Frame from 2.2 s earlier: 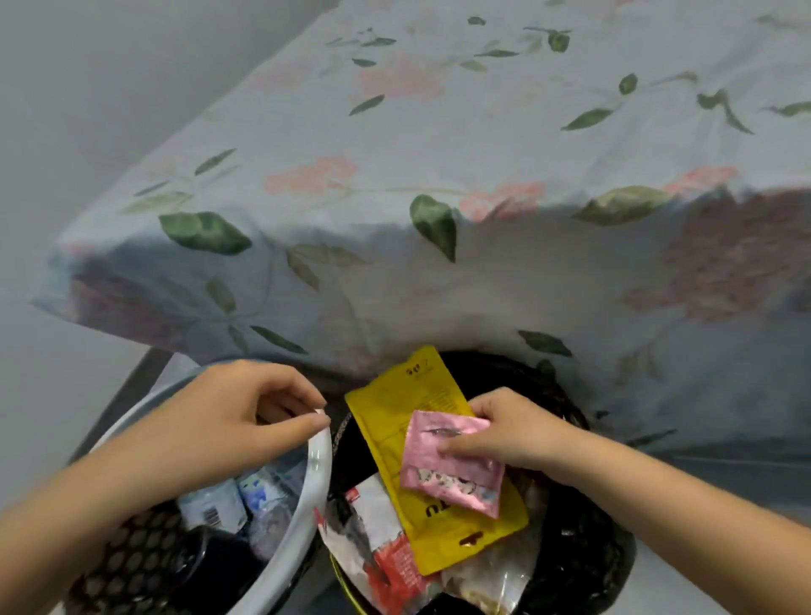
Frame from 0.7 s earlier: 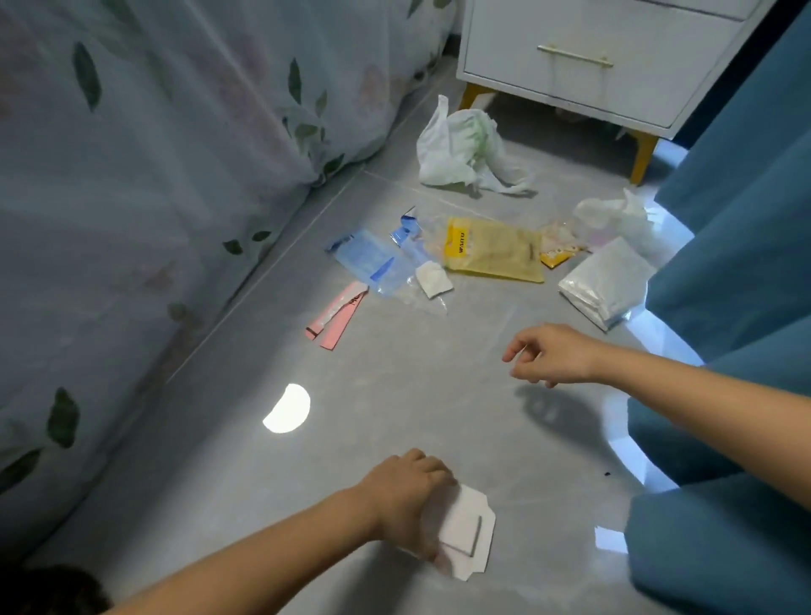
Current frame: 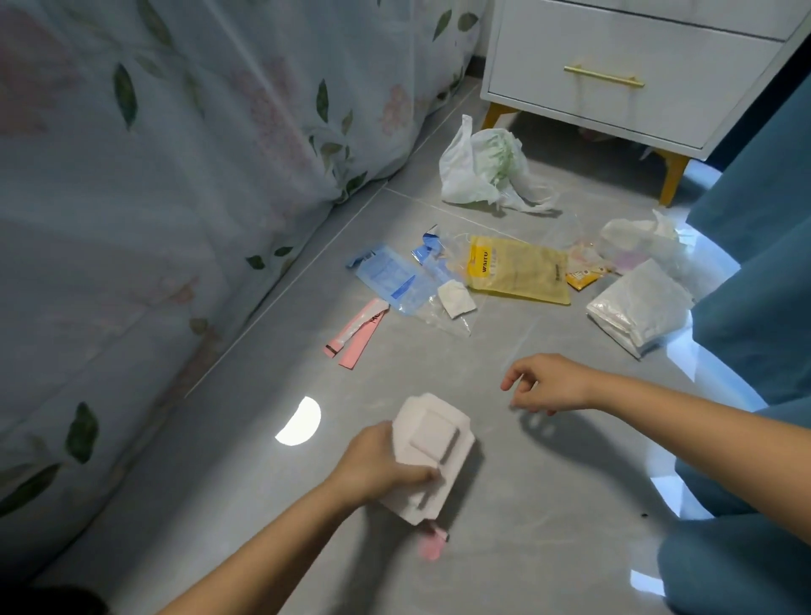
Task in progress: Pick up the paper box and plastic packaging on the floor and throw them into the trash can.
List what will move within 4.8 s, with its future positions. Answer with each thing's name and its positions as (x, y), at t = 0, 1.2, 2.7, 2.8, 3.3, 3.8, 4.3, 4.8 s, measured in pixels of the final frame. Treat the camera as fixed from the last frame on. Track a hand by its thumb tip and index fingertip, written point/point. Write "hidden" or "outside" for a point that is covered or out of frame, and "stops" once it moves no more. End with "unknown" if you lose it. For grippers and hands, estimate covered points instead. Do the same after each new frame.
white paper box: (427, 454) (288, 390) (316, 376) (325, 378) (352, 390) (365, 415) (331, 375) (321, 375)
pink strip wrappers: (359, 332) (357, 347) (281, 366) (290, 366) (319, 374) (328, 377) (302, 363) (294, 364)
small pink wrapper scrap: (433, 541) (433, 541) (433, 541) (433, 541) (399, 435) (345, 382) hidden hidden
frosted plastic bag with white pad: (455, 299) (455, 299) (455, 299) (455, 299) (455, 299) (455, 299) (451, 275) (447, 251)
left hand: (438, 473)/(417, 448) (271, 387)/(291, 383) (305, 388)/(310, 382) (313, 390)/(319, 383) (340, 401)/(345, 392) (346, 387)/(362, 392) (314, 376)/(323, 374) (304, 376)/(312, 374)
right hand: (513, 400)/(502, 390) (366, 350)/(375, 335) (409, 483)/(405, 456) (423, 536)/(409, 494) (389, 437)/(399, 442) (343, 387)/(337, 370) (385, 289)/(396, 272) (411, 290)/(432, 275)

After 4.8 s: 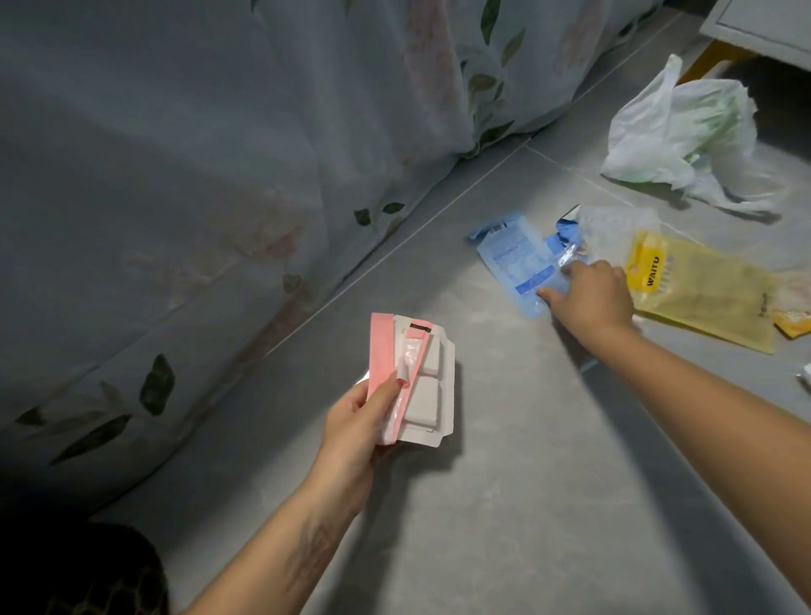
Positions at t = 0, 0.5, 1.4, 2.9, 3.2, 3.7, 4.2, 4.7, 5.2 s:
white paper box: (423, 383) (440, 388) (418, 371) hidden hidden hidden hidden hidden hidden
pink strip wrappers: (393, 360) (407, 362) (373, 336) outside outside hidden hidden hidden hidden
frosted plastic bag with white pad: (611, 247) (591, 332) (429, 387) outside hidden hidden hidden hidden hidden
light blue flat packet: (520, 262) (520, 262) (520, 262) (520, 262) (520, 262) (520, 262) (520, 262) (520, 258) (517, 237)
blue cartoon snack wrapper: (565, 237) (565, 237) (565, 237) (565, 237) (565, 237) (565, 237) (565, 237) (584, 284) (589, 274)
left hand: (402, 379)/(412, 378) (418, 378)/(431, 384) (395, 355)/(422, 333) outside unknown
right hand: (541, 287)/(572, 273) (566, 260)/(564, 263) (408, 320)/(450, 267) outside outside (629, 205)/(644, 246) (632, 279)/(667, 258) (580, 287)/(620, 268) (594, 272)/(615, 277)

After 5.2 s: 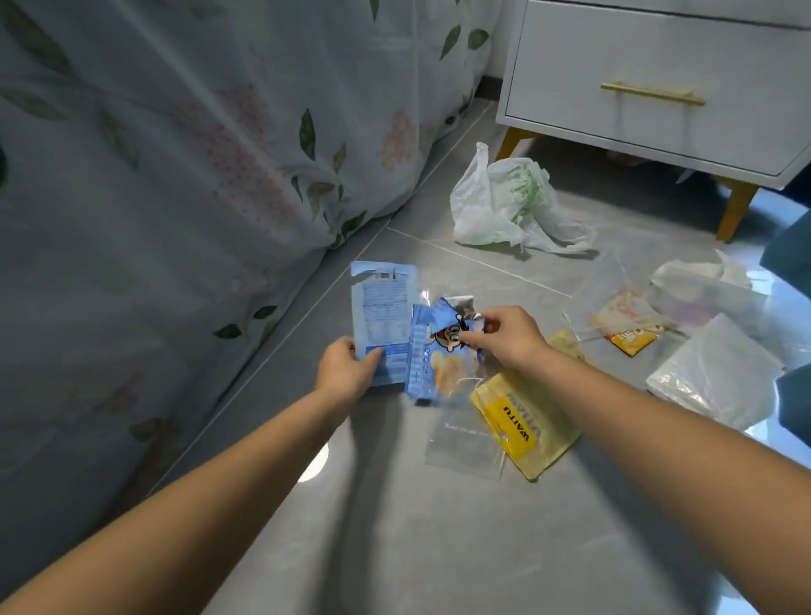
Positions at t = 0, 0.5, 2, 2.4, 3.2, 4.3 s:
light blue flat packet: (383, 320) (339, 264) (327, 353) (311, 357) (239, 404) outside
blue cartoon snack wrapper: (444, 347) (373, 340) (340, 419) (369, 425) (275, 468) outside
yellow WAITU pouch: (530, 415) (530, 415) (502, 391) (423, 324) (314, 381) (214, 478)
clear bag with white lettering: (464, 435) (464, 435) (464, 435) (464, 435) (445, 426) (396, 421)
left hand: (379, 347)/(373, 348) (359, 315)/(379, 324) (354, 425)/(351, 414) (383, 406)/(378, 394) (308, 438)/(304, 428) (162, 607)/(149, 598)
right hand: (458, 337)/(474, 339) (391, 327)/(404, 322) (540, 389)/(549, 378) (451, 359)/(466, 359) (427, 412)/(479, 394) (357, 438)/(368, 440)

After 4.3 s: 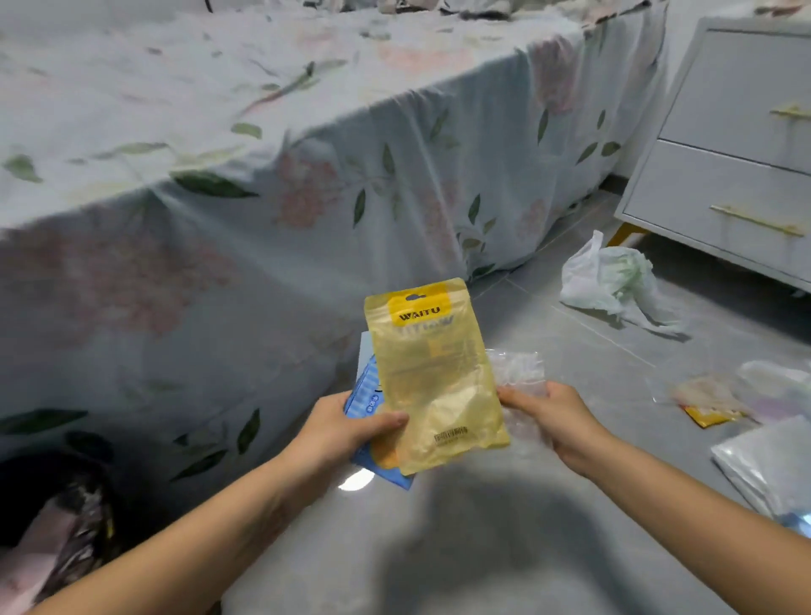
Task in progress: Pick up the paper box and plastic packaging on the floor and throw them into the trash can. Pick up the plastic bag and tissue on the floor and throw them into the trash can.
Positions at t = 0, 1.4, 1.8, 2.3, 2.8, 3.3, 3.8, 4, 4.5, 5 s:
blue cartoon snack wrapper: (375, 425) outside outside stops
yellow WAITU pouch: (436, 374) outside outside stops
clear bag with white lettering: (517, 387) outside outside stops
orange and clear snack wrapper: (707, 401) (707, 401) (707, 401) (707, 401) (707, 401) (707, 401) (710, 402) (695, 396) (638, 367) (537, 331)
white padded plastic mailer: (768, 467) (768, 467) (768, 467) (768, 467) (768, 467) (779, 465) (785, 480) (782, 475) (743, 459) (673, 427)
clear bag with white label: hidden hidden hidden hidden hidden hidden (691, 460) (680, 464) (648, 456) (574, 469)
left hand: (407, 421)/(403, 414) outside outside (424, 352)/(412, 362) (641, 392)/(619, 394) (711, 377)/(662, 357) (708, 394)/(668, 369) (692, 398)/(655, 372) (644, 379)/(615, 376) (538, 349)/(522, 346)
right hand: (492, 390)/(495, 396) outside/(57, 523) (13, 496)/(57, 447) (501, 345)/(498, 346) (764, 417)/(778, 418) (775, 441)/outside (764, 464)/outside (764, 455)/(806, 457) (731, 431)/(745, 435) (659, 412)/(670, 401)

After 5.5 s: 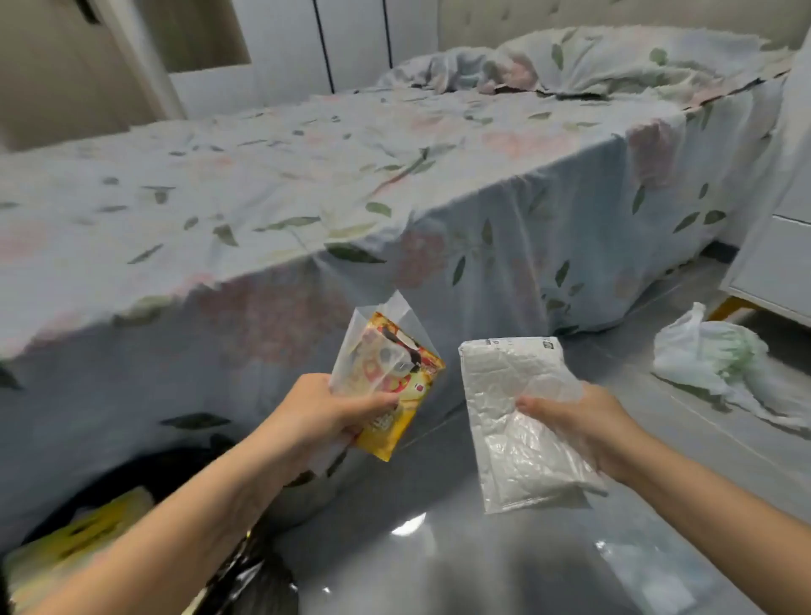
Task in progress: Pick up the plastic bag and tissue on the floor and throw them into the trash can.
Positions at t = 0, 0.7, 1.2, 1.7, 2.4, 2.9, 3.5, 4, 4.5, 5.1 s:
orange and clear snack wrapper: (387, 377) (105, 580) outside hidden hidden hidden hidden hidden hidden hidden
white padded plastic mailer: (522, 422) (196, 515) outside outside stops
clear bag with white label: (653, 577) (653, 577) (653, 577) (653, 577) (653, 577) (660, 571) (656, 560) (657, 564) (572, 473) (210, 475)
clear pink-tinted zip bags: outside outside outside outside outside outside outside (810, 514) (676, 478) (394, 395)
left hand: (397, 402)/(390, 401) (129, 604)/(101, 613) outside (198, 478)/(199, 477) (588, 527)/(562, 513) (676, 571)/(629, 504) (677, 561)/(634, 532) (679, 559)/(633, 528) (584, 466)/(570, 464) (220, 455)/(201, 463)
right hand: (517, 405)/(524, 397) (236, 478)/(254, 464) (21, 563)/(81, 530) (296, 416)/(301, 424) (752, 549)/(745, 544) (802, 561)/(809, 551) outside outside (699, 463)/(710, 478) (363, 387)/(375, 394)

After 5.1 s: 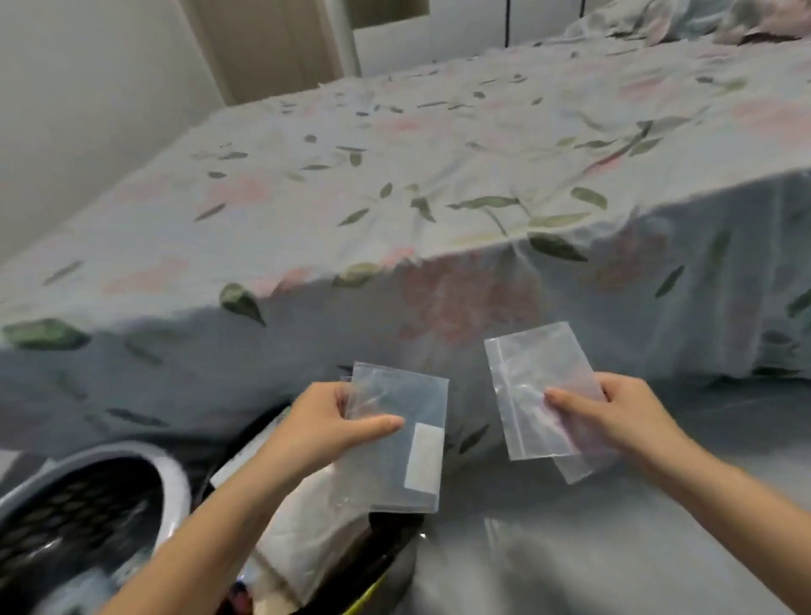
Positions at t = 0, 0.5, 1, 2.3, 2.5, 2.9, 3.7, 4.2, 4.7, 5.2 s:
clear bag with white label: (394, 437) (281, 514) (295, 548) hidden hidden hidden hidden hidden (351, 502) (351, 502)
clear pink-tinted zip bags: (547, 398) (326, 422) (322, 498) hidden hidden hidden hidden hidden (359, 460) (359, 460)
white and green plastic bag: outside outside outside outside outside outside outside outside (660, 394) (293, 452)
white tissue with paper tag: outside outside outside outside outside outside outside outside outside (422, 364)
left hand: (408, 425)/(386, 423) (292, 491)/(259, 488) (307, 520)/(286, 492) outside outside outside outside outside (655, 386)/(637, 368) (278, 424)/(258, 427)
right hand: (542, 394)/(555, 404) (329, 428)/(341, 431) (337, 499)/(357, 470) outside outside outside outside outside outside (410, 375)/(414, 356)

